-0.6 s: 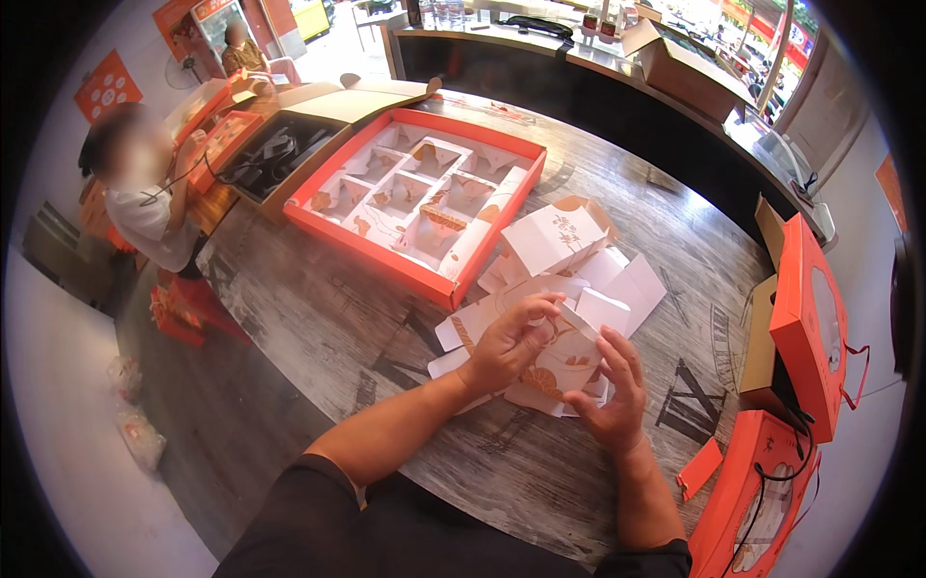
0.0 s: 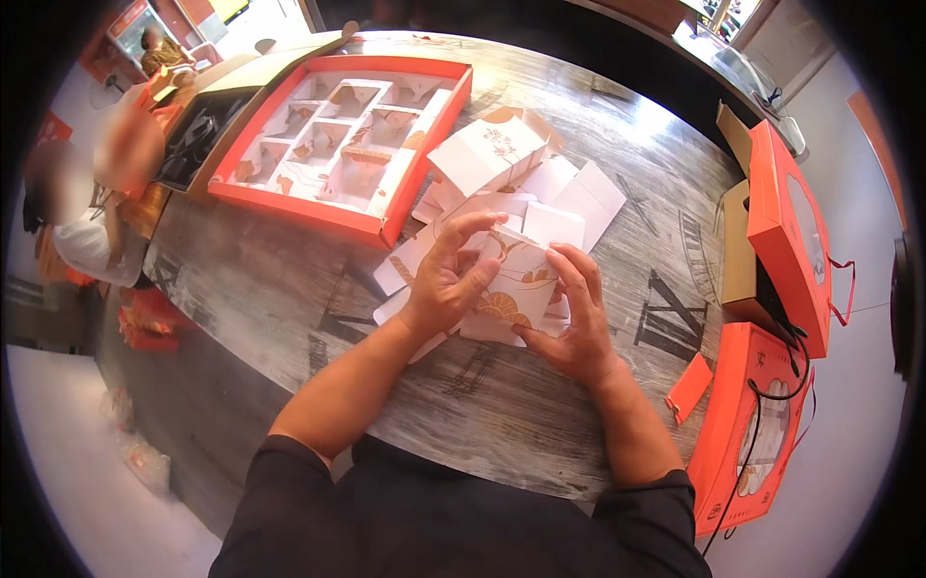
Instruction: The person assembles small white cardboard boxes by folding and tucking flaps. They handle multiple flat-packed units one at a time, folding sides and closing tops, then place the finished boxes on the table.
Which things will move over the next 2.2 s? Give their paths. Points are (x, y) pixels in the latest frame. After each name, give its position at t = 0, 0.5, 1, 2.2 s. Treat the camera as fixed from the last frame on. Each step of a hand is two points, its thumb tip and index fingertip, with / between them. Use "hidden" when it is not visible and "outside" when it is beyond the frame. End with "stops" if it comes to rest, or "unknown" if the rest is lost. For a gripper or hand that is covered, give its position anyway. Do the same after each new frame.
small white patterned cardboard box: (521, 277) (533, 284) (526, 292) (542, 266)
left hand: (497, 265)/(497, 221) (521, 340)/(518, 230) (509, 321)/(517, 236) (535, 326)/(516, 232)
right hand: (524, 326)/(551, 251) (536, 327)/(566, 246) (519, 342)/(562, 261) (528, 323)/(569, 258)

